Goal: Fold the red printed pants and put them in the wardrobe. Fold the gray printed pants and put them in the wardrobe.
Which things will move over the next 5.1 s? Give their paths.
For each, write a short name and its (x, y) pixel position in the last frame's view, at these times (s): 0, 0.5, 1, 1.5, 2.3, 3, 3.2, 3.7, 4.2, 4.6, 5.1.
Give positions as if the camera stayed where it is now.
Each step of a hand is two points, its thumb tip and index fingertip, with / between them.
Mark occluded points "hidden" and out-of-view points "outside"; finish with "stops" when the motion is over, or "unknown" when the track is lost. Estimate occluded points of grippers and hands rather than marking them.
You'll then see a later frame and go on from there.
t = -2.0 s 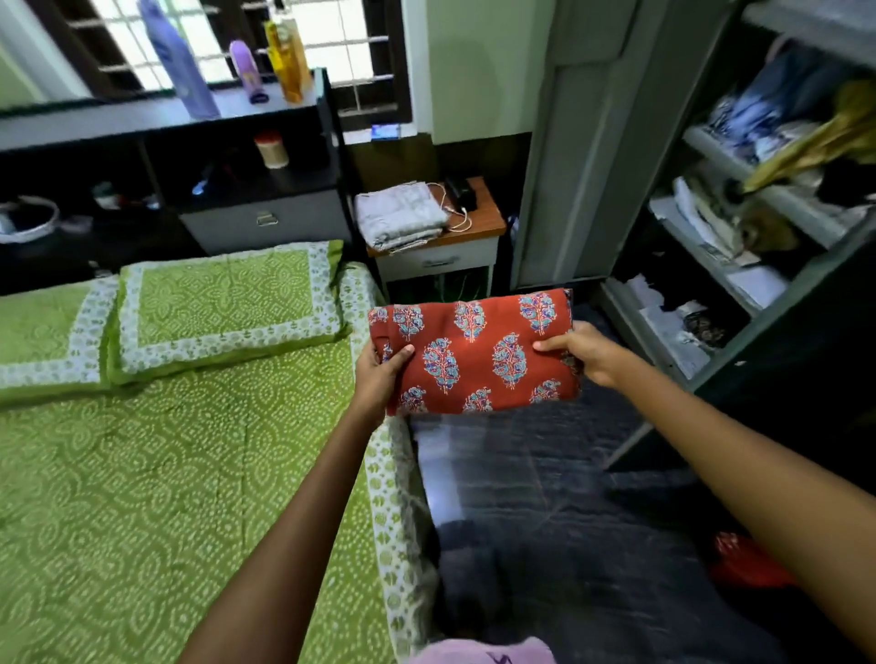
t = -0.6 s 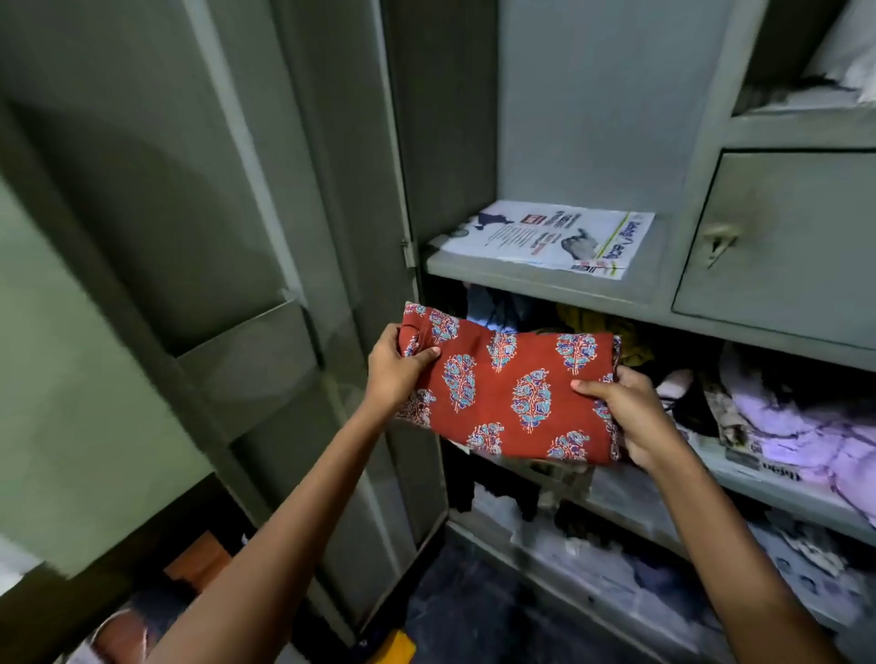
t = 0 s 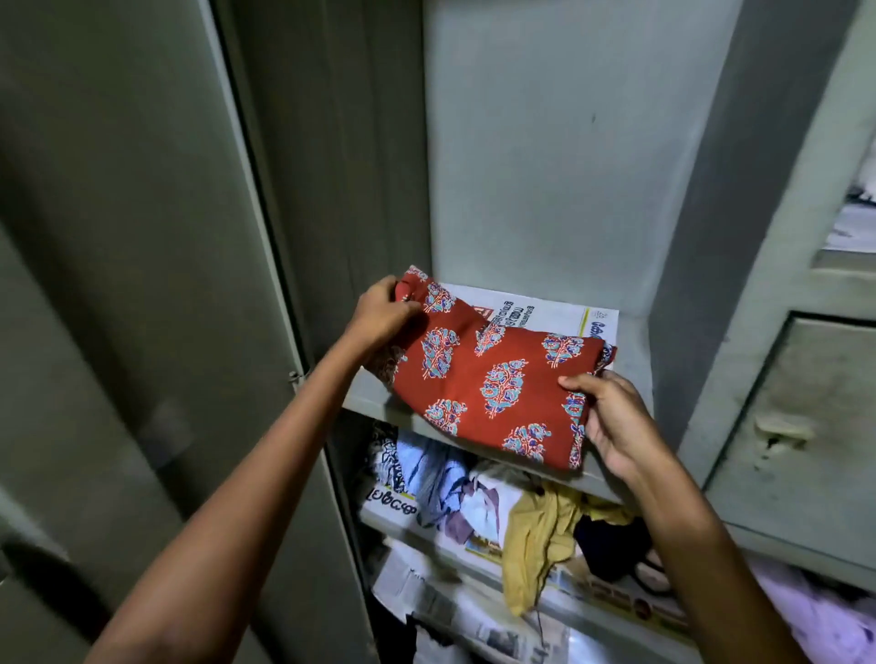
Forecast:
red printed pants: (486, 376) (507, 313) (508, 319) (512, 323) (513, 342) (511, 346) (511, 336) (505, 334) (505, 334) (505, 334) hidden
left hand: (416, 309)/(411, 301) (504, 251)/(518, 252) (515, 291)/(507, 277) (484, 314)/(476, 318) (516, 316)/(498, 307) (494, 329)/(482, 314) (495, 335)/(485, 318) (483, 383)/(480, 354) (477, 469)/(483, 454) outside unknown
right hand: (558, 387)/(561, 363) (518, 338)/(518, 337) (501, 342)/(492, 356) (535, 312)/(553, 327) (520, 302)/(518, 301) (502, 316)/(517, 300) (500, 336)/(518, 319) (504, 384)/(514, 356) (529, 480)/(528, 465) outside unknown

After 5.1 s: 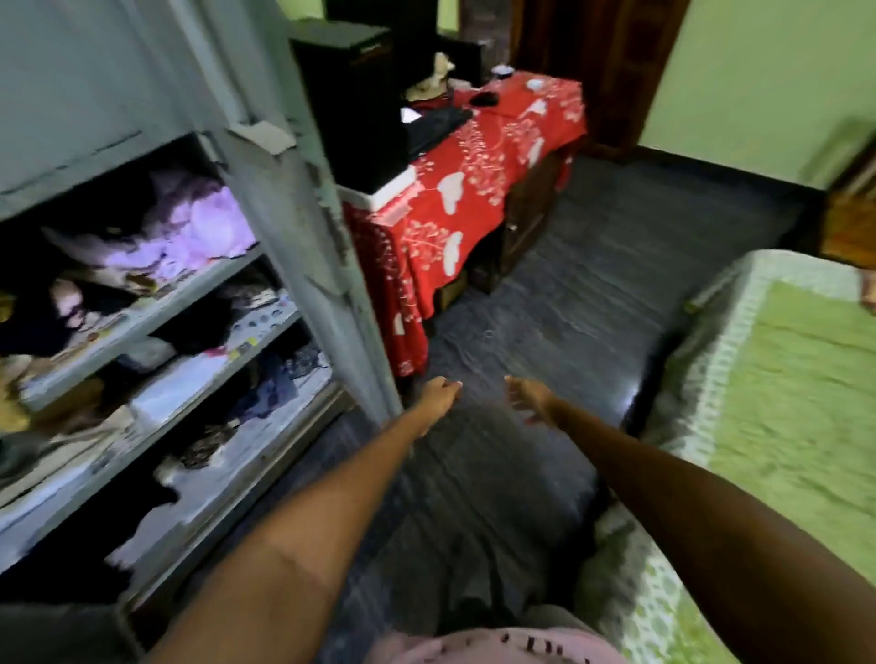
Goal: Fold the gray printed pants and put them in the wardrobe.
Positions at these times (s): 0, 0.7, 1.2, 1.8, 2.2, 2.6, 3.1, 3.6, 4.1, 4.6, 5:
left hand: (457, 387)/(460, 400) (727, 289)/(716, 297) (867, 265)/(846, 275) outside outside outside outside outside outside outside outside
right hand: (506, 379)/(507, 395) (808, 316)/(786, 333) outside outside outside outside outside outside outside outside outside

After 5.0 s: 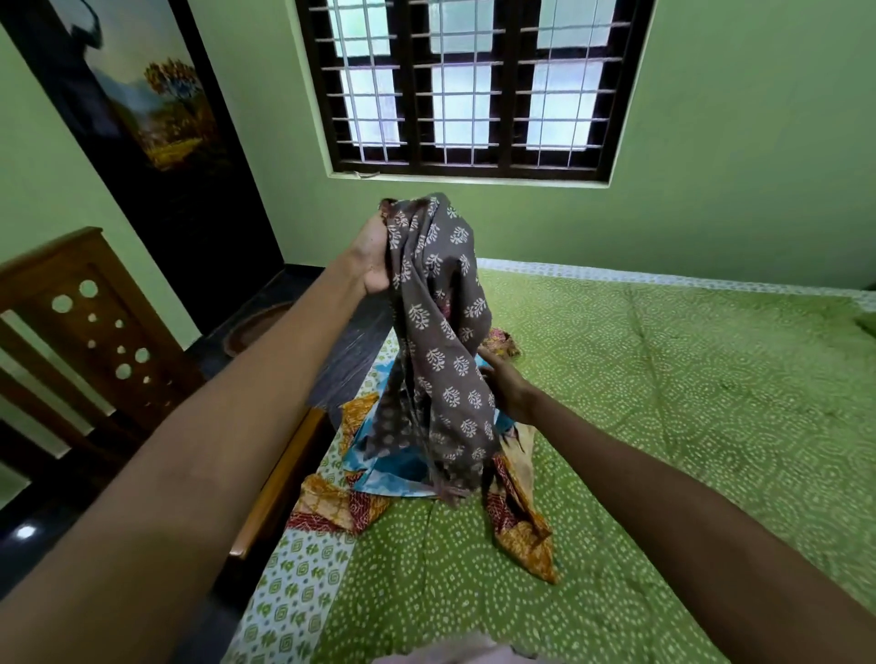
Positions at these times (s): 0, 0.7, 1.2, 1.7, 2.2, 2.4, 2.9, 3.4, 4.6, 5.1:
gray printed garment with pink trim: (438, 349) (450, 385) (500, 358) (525, 359) (525, 347) (526, 348) (531, 359) (521, 373) (525, 383) (513, 376)
left hand: (411, 207)/(447, 228) (341, 271)/(348, 282) (405, 252)/(404, 257) (407, 257)/(413, 253) (416, 233)/(417, 220) (415, 224)/(417, 209) (425, 234)/(419, 229) (467, 248)/(457, 240) (546, 236)/(557, 228) (494, 226)/(499, 222)
right hand: (476, 349)/(456, 382) (568, 287)/(557, 288) (632, 261)/(619, 268) (703, 247)/(690, 247) (707, 236)/(706, 231) (707, 250)/(706, 252) (705, 288)/(704, 283) (623, 290)/(633, 277) (576, 293)/(568, 285) (597, 302)/(606, 296)

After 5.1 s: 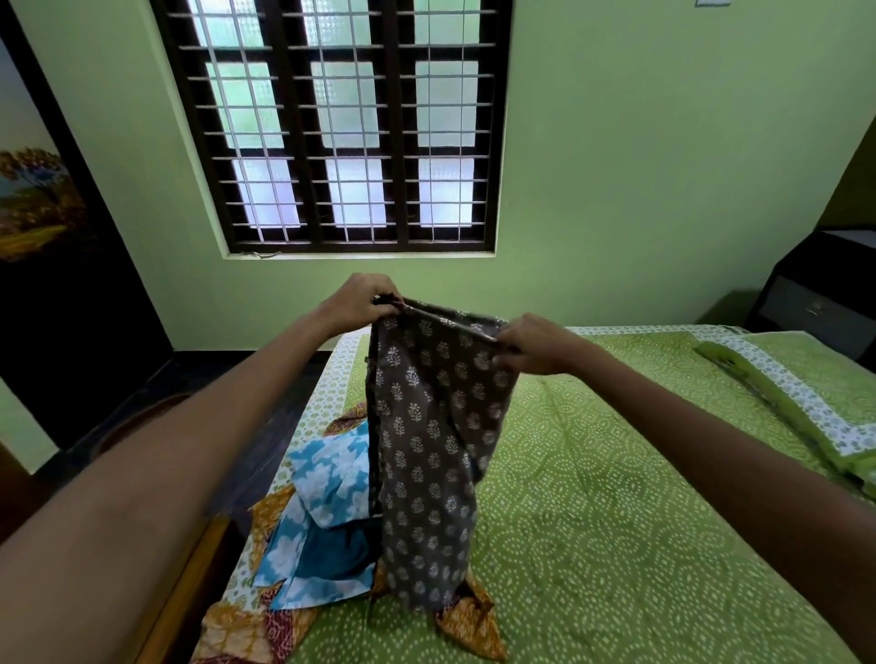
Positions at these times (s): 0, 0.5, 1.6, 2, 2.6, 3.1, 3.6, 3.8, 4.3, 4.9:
gray printed garment with pink trim: (431, 445) (454, 428) (607, 458) (679, 480) (754, 416) (718, 526) (684, 635) (681, 627) stops
left hand: (395, 308)/(399, 303) (405, 303)/(411, 297) (579, 328)/(585, 322) (680, 345)/(686, 340) (752, 330)/(756, 325) (676, 538)/(681, 534) outside outside outside/(660, 662) outside
right hand: (493, 366)/(500, 360) (535, 314)/(546, 312) (746, 365)/(751, 374) (833, 390)/(843, 385) outside (817, 632)/(812, 633) outside outside (714, 660)/(721, 639) (700, 654)/(717, 642)

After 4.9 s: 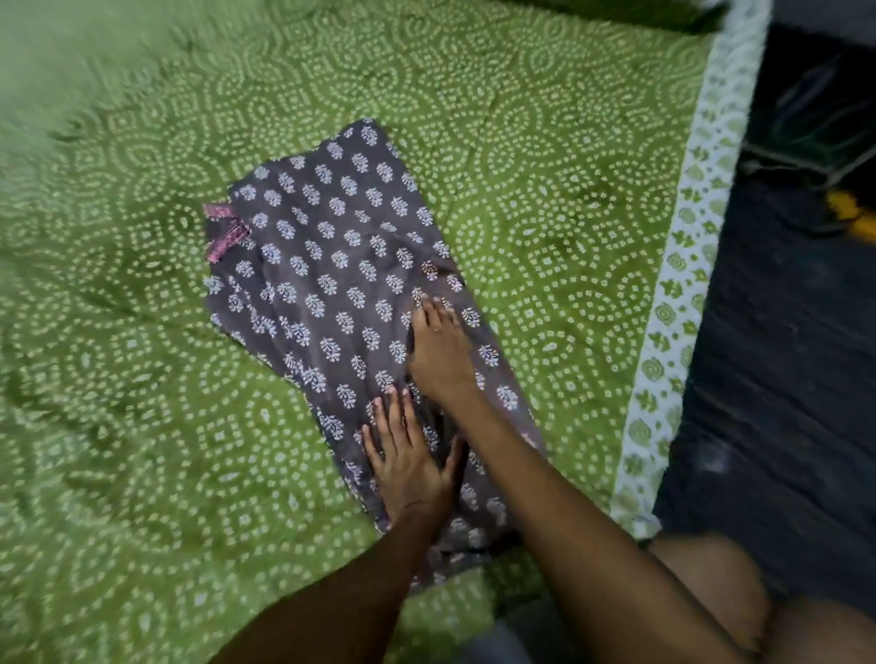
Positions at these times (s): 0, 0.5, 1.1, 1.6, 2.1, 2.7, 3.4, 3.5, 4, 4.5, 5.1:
gray printed garment with pink trim: (376, 329) (376, 329) (399, 354) (403, 353) (402, 353) (407, 352) (391, 355) (390, 358) (389, 370) (391, 368) (399, 355)
left hand: (456, 424)/(403, 397) (484, 567)/(415, 474) (360, 450)/(335, 434) (291, 326)/(314, 324) (181, 318)/(190, 316) (145, 343)/(189, 343) (58, 486)/(60, 525) (79, 503)/(61, 540) outside (123, 402)/(120, 400) (169, 285)/(191, 285)
right hand: (416, 338)/(417, 300) (422, 462)/(445, 395) (395, 455)/(428, 412) (382, 443)/(392, 415) (383, 441)/(391, 413) (382, 443)/(390, 414) (388, 439)/(396, 411) (382, 444)/(395, 414) (347, 476)/(366, 434) (347, 445)/(365, 425) (491, 331)/(503, 336)

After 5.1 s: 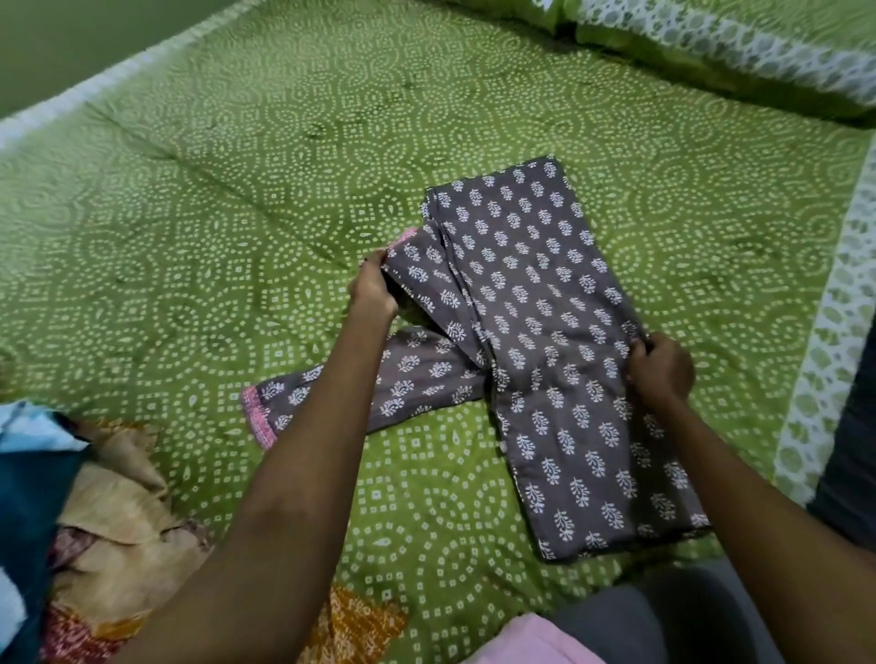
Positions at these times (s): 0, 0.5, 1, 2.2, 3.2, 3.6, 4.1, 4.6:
left hand: (393, 248)/(401, 254) (322, 425)/(303, 391) (297, 409)/(278, 380) (245, 405)/(216, 405) (575, 566)/(569, 554) (606, 449)/(602, 440) (545, 314)/(533, 277) (459, 218)/(438, 194)
right hand: (641, 342)/(647, 350) (434, 407)/(441, 374) (443, 402)/(439, 379) (507, 423)/(491, 401) (742, 511)/(716, 495) (673, 430)/(653, 418) (574, 407)/(581, 375) (577, 398)/(579, 371)

